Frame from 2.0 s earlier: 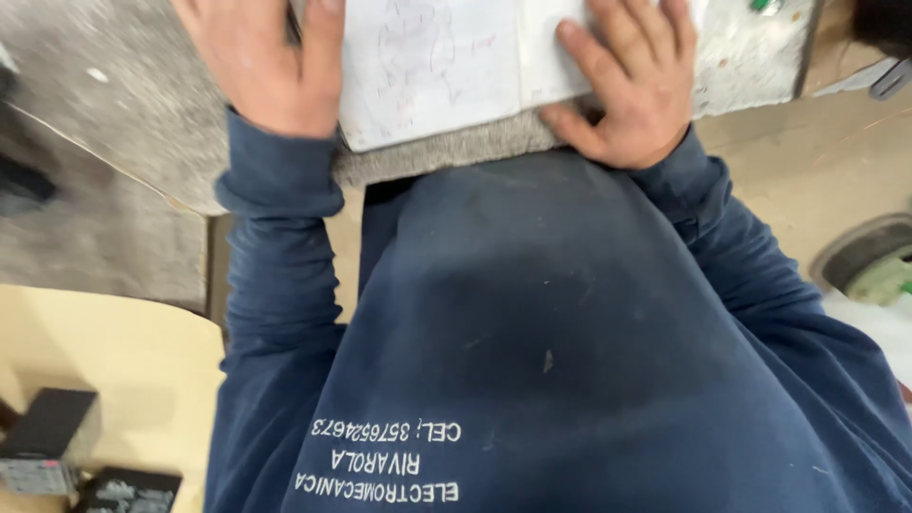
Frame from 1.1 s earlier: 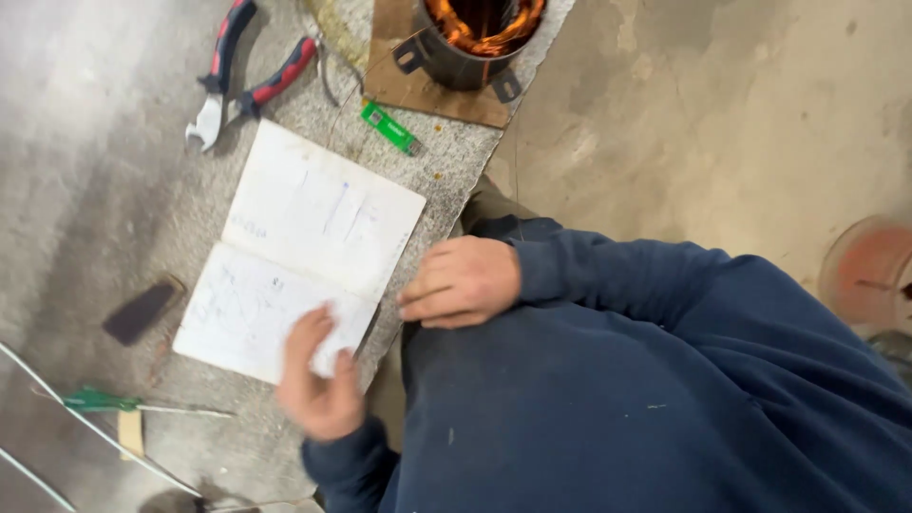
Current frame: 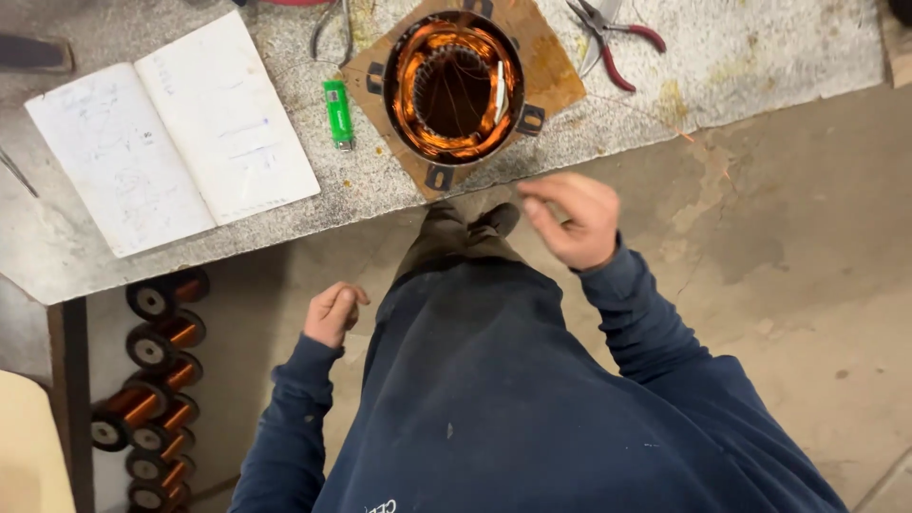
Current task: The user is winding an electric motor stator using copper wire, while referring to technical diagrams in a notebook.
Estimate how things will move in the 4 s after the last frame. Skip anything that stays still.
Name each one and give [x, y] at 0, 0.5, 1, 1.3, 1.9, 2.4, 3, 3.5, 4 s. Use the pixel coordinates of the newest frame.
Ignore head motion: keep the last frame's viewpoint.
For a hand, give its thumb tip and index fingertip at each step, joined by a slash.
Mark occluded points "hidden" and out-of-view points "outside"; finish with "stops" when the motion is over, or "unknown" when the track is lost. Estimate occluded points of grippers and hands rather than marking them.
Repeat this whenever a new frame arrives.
thin copper lead wire: [513, 185] [513, 50] [554, 27] [523, 8] outside outside [477, 33] [457, 27] hidden
thin copper lead wire: [399, 271] [405, 197] [407, 169] [395, 163] [385, 126] [385, 65] [425, 87] [370, 121] [409, 27]
left hand: [350, 288]/[363, 299] [355, 214]/[358, 224] [364, 170]/[369, 178] [359, 195]/[363, 197] [376, 140]/[369, 130] [333, 117]/[306, 89] [366, 128]/[368, 123] [358, 199]/[363, 193] [290, 233]/[296, 226]
right hand: [531, 198]/[528, 185] [514, 61]/[518, 51] [559, 23]/[559, 25] [526, 1]/[527, 5] outside [447, 45]/[454, 34] [473, 22]/[490, 44] [460, 16]/[471, 32] [505, 5]/[499, 21]

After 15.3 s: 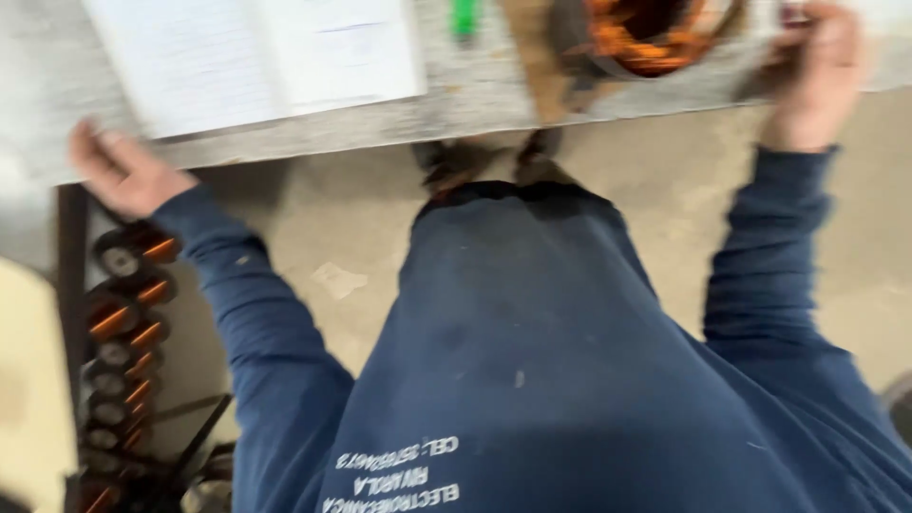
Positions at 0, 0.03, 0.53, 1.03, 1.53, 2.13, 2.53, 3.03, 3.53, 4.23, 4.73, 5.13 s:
thin copper lead wire: hidden hidden [636, 133] [641, 182] [719, 108] [711, 160] [712, 166] [714, 177] [708, 193] [710, 192] [698, 176] [698, 172]
left hand: [114, 137]/[87, 121] [110, 150]/[78, 136] [419, 218]/[415, 208] [577, 197]/[583, 175] [544, 198]/[549, 186] [555, 203]/[565, 152] [556, 222]/[567, 188] [527, 219]/[531, 177] [603, 257]/[611, 211] [680, 194]/[744, 149] [692, 184]/[733, 137] [689, 167]/[726, 134]
right hand: [835, 32]/[805, 24] [815, 46]/[783, 31] [660, 134]/[640, 133] [655, 185]/[649, 180] [771, 89]/[753, 74] [764, 136]/[735, 169] [808, 220]/[785, 243] [732, 198]/[730, 173] [718, 210]/[716, 199] [697, 195]/[725, 180] [696, 186]/[706, 182] [690, 179]/[703, 180]

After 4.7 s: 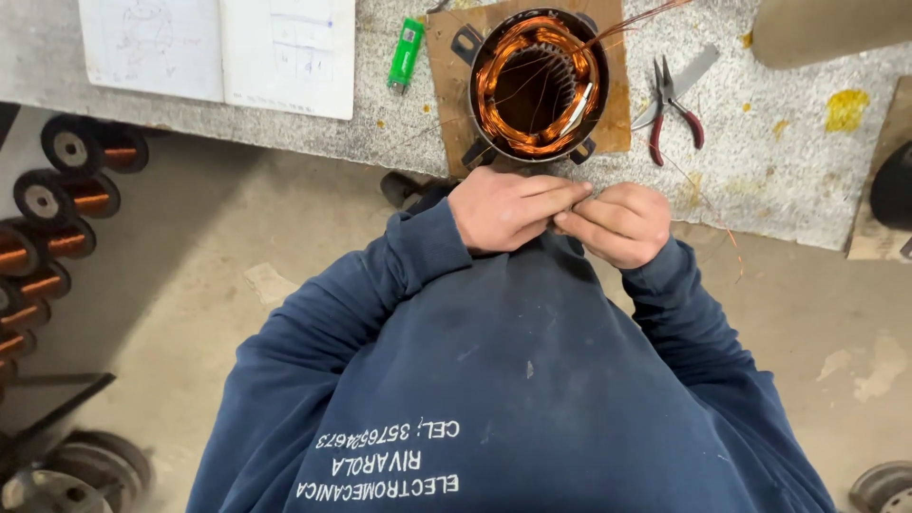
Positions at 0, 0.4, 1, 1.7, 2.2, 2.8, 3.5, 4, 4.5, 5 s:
thin copper lead wire: [559, 211] [560, 208] [569, 201] [570, 198] [577, 159] [583, 156] hidden hidden hidden hidden
thin copper lead wire: hidden hidden hidden hidden [468, 172] [400, 284] [534, 150] [554, 216] [558, 179] [515, 264]
left hand: [554, 218]/[588, 183] [556, 204]/[586, 181] [552, 199]/[575, 175] [538, 200]/[574, 170] [447, 198]/[448, 178] [363, 329]/[372, 324] [276, 283]/[281, 272] [260, 234]/[267, 221] [393, 273]/[400, 258] [395, 274]/[394, 254]
right hand: [557, 221]/[562, 216] [554, 214]/[561, 214] [556, 211]/[573, 209] [561, 206]/[575, 200] [582, 166]/[588, 155] [589, 162]/[592, 155] [577, 218]/[568, 206] [564, 224]/[535, 225] [595, 203]/[556, 201] [548, 228]/[543, 228]

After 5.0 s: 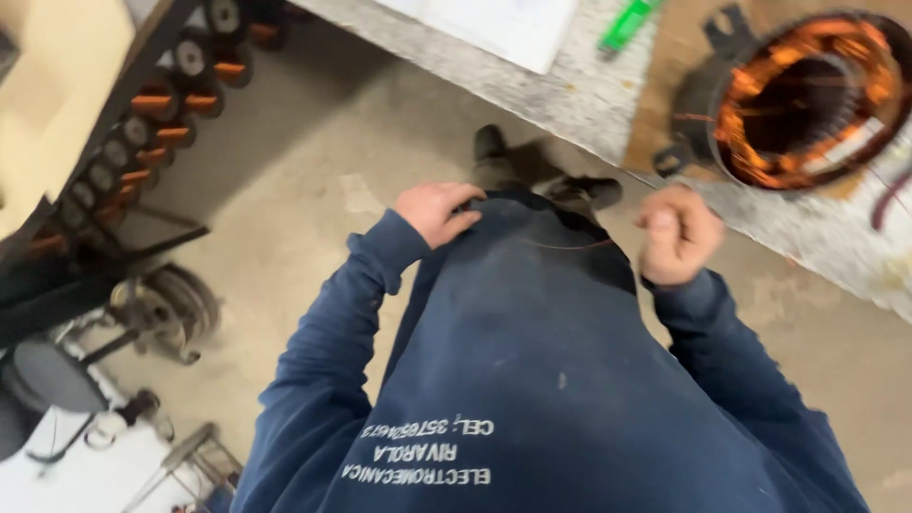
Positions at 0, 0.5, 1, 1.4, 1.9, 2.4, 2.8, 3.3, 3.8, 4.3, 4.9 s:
open notebook: [492, 23] [492, 23] [492, 23] [492, 23] [492, 23] [492, 23] [492, 23] [492, 23] [492, 23] [492, 23] [458, 28]
thin copper lead wire: [606, 242] [648, 211] [671, 240] [669, 233] [665, 238] [653, 240] [657, 240] [654, 243] [655, 243] [656, 245] [672, 223]
left hand: [476, 217]/[481, 197] [309, 55]/[295, 22] [309, 40]/outside [301, 30]/outside [292, 13]/outside [298, 18]/outside [301, 14]/outside [298, 10]/outside [303, 7]/outside [320, 13]/outside [319, 25]/outside
right hand: [661, 210]/[653, 210] [655, 212]/[656, 211] [679, 241]/[676, 242] [675, 229]/[676, 230] [670, 236]/[677, 232] [668, 232]/[669, 230] [669, 234]/[670, 233] [670, 235]/[668, 234] [669, 236]/[669, 236] [671, 236]/[669, 236] [679, 220]/[674, 221]

